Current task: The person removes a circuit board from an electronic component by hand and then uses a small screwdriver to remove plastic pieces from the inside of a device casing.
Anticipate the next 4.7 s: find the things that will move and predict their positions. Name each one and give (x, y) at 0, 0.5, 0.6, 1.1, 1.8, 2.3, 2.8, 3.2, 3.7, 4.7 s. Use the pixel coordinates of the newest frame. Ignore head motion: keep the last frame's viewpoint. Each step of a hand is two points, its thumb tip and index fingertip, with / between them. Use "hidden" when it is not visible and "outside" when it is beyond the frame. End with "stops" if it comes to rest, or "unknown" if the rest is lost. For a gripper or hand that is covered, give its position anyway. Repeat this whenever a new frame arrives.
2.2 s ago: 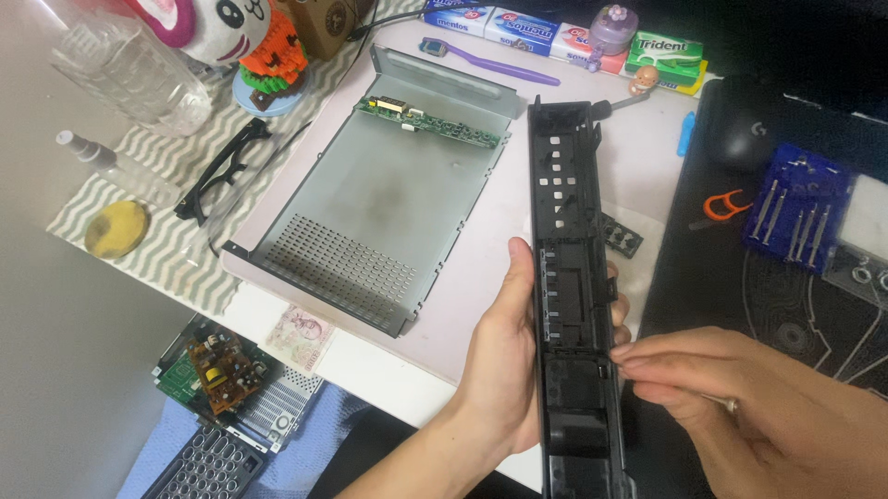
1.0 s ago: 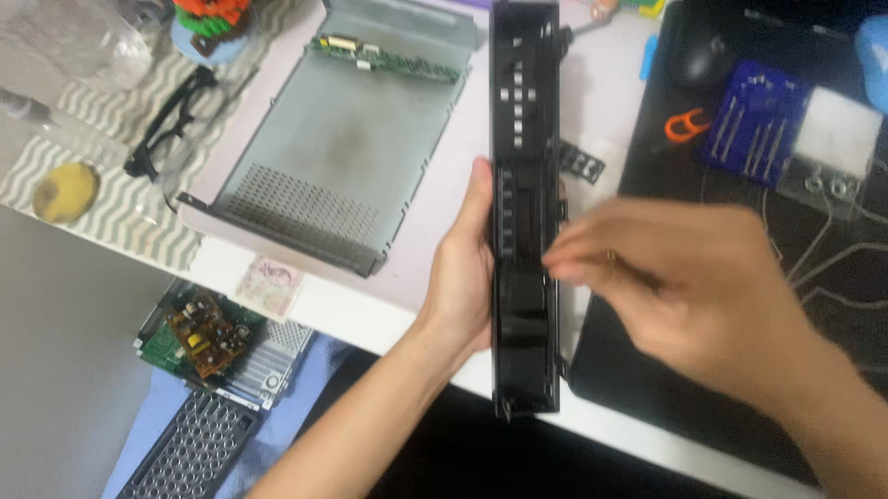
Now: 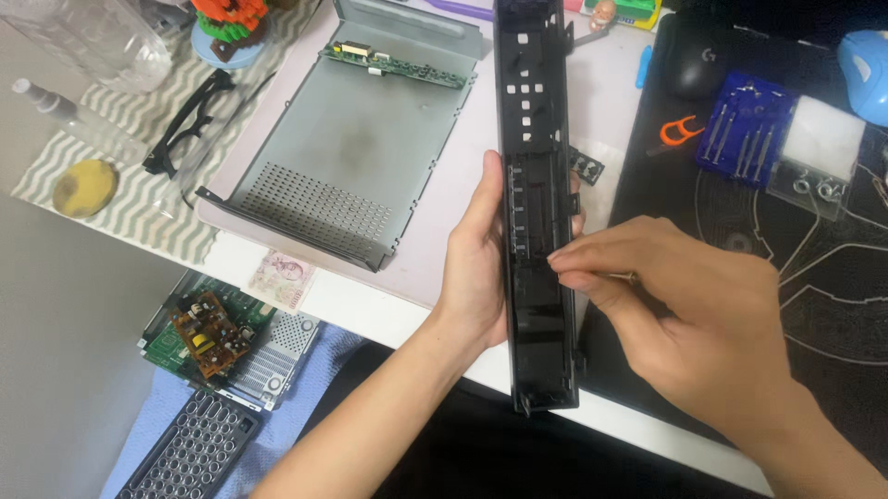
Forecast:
long black plastic front panel: (537, 208) (531, 203) (533, 204) (525, 208) (572, 188) (601, 167) (634, 173) (626, 177) (589, 186) (541, 221)
small silver screwdriver: (599, 272) (580, 250) (579, 249) (676, 202) hidden hidden hidden hidden hidden (634, 230)
small black rectangular plastic cover: hidden hidden hidden hidden hidden (490, 156) (373, 102) (348, 102) stops
left hand: (490, 152)/(567, 172) (478, 147)/(555, 172) (485, 146)/(559, 167) (477, 161)/(539, 157) (520, 145)/(519, 123) (464, 129)/(480, 102) (365, 114)/(381, 93) (475, 135)/(483, 126) (550, 179)/(557, 159) (505, 190)/(571, 208)
right hand: (568, 271)/(563, 265) (555, 254)/(546, 251) (556, 251)/(551, 249) (687, 184)/(642, 215) (594, 259)/(572, 213) (661, 290)/(645, 288) (724, 197)/(583, 217) (728, 205)/(581, 228) (651, 265)/(603, 306) (593, 251)/(590, 222)

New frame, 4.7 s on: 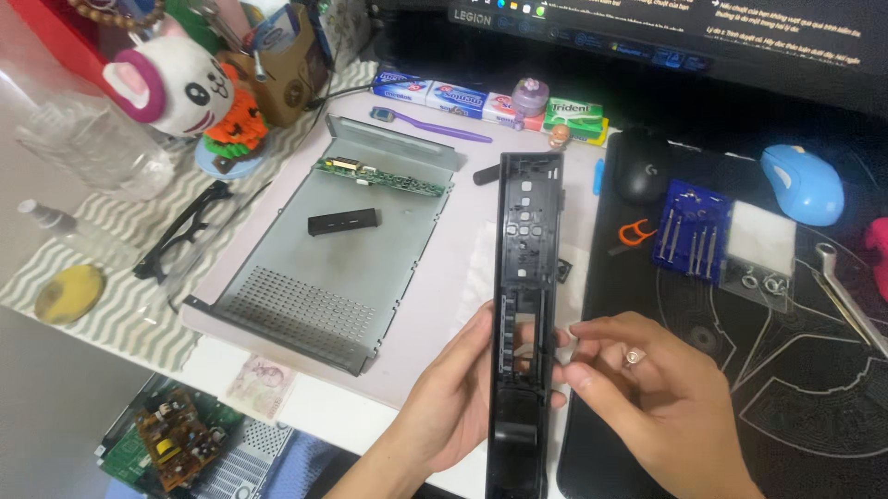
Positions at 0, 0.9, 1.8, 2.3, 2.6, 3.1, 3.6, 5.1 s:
long black plastic front panel: (524, 340) (526, 340) (521, 364) (482, 352) (468, 354) (477, 358) (500, 335) (505, 338)
small silver screwdriver: (610, 349) (593, 343) (605, 377) (661, 333) (596, 410) (631, 398) (601, 411) (526, 399)
clear plastic pronged strip: (508, 333) (511, 333) hidden hidden hidden hidden (484, 333) (487, 337)
left hand: (489, 311)/(551, 326) (488, 309)/(554, 327) (492, 317)/(518, 329) (514, 322)/(498, 338) (519, 332)/(493, 352) (482, 315)/(461, 326) (459, 291)/(543, 291) (469, 297)/(551, 313)
right hand: (575, 369)/(570, 341) (586, 356)/(568, 331) (614, 380)/(587, 369) (678, 318)/(644, 333) (607, 404)/(572, 400) (649, 412)/(611, 396) (599, 424)/(578, 398) (516, 421)/(503, 397)

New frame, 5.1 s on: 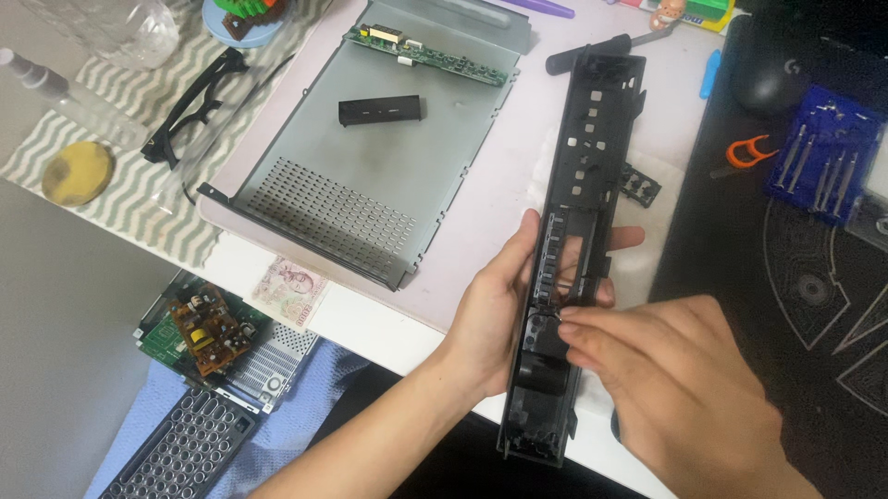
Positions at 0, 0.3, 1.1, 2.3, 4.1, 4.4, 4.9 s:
small silver screwdriver: (590, 333) (591, 335) (577, 325) (648, 226) hidden hidden hidden
clear plastic pronged strip: (549, 258) (548, 260) (546, 255) (552, 261) hidden hidden (403, 139)
left hand: (533, 207)/(637, 236) (532, 211)/(636, 238) (526, 202)/(628, 233) (542, 202)/(606, 257) (533, 195)/(580, 241) (545, 194)/(572, 254) (530, 196)/(617, 209)
right hand: (574, 355)/(562, 328) (578, 358)/(562, 330) (569, 339)/(559, 330) (645, 237)/(625, 227) unknown

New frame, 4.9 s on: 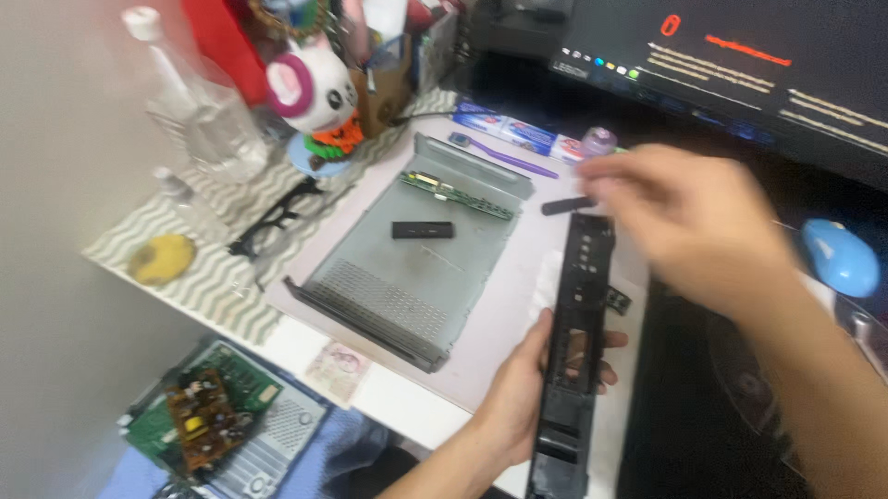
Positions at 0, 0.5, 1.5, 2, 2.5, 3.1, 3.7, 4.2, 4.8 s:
long black plastic front panel: (574, 360) (589, 351) (600, 343) (588, 342) (584, 344) (586, 343) (574, 355) (573, 354) (562, 344)
small silver screwdriver: hidden (730, 334) (698, 397) (684, 408) (674, 414) (676, 419) (667, 416) (663, 418) (674, 409)
left hand: (548, 310)/(612, 324) (558, 313)/(618, 330) (566, 314)/(625, 331) (559, 308)/(617, 318) (552, 305)/(610, 322) (558, 308)/(616, 318) (551, 306)/(605, 311) (550, 304)/(606, 319) (558, 299)/(559, 301)
right hand: (600, 192)/(579, 180) (732, 331)/(694, 337) (718, 394)/(672, 388) (704, 410)/(656, 404) (689, 416)/(651, 401) (692, 421)/(651, 405) (686, 416)/(640, 407) (682, 423)/(634, 410) (693, 406)/(644, 401)

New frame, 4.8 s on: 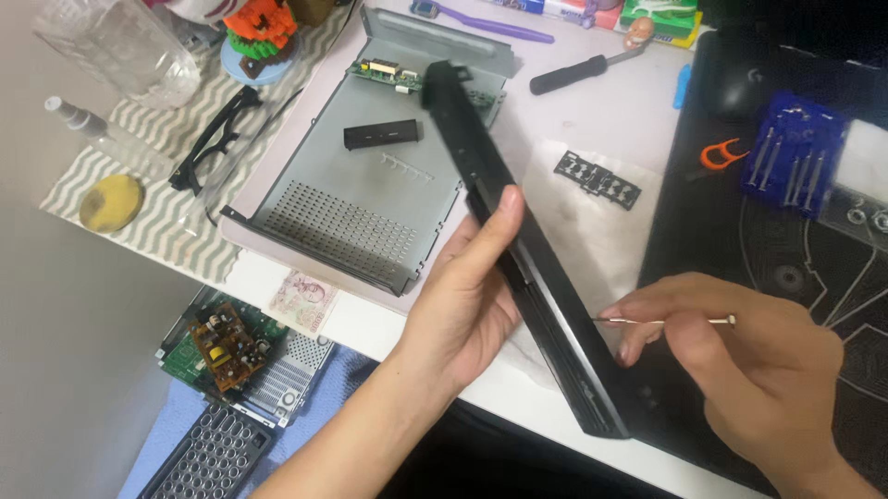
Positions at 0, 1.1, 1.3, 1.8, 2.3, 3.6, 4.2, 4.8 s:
long black plastic front panel: (524, 252) (508, 265) (512, 273) (522, 249) (525, 239) (510, 209) (529, 242) (523, 232)
small silver screwdriver: (658, 322) (646, 377) (622, 393) (652, 347) (654, 320) (614, 413) (628, 417) (618, 414)
left hand: (514, 197)/(524, 200) (442, 196)/(530, 186) (465, 202)/(535, 197) (454, 202)/(527, 194) (467, 194)/(550, 185) (456, 205)/(517, 171) (476, 213)/(547, 226) (466, 207)/(563, 236)
right hand: (680, 317)/(623, 312) (665, 393)/(603, 368) (666, 417)/(589, 402) (681, 371)/(608, 356) (688, 341)/(621, 328) (624, 428)/(569, 409) (657, 456)/(589, 415) (626, 439)/(576, 400)

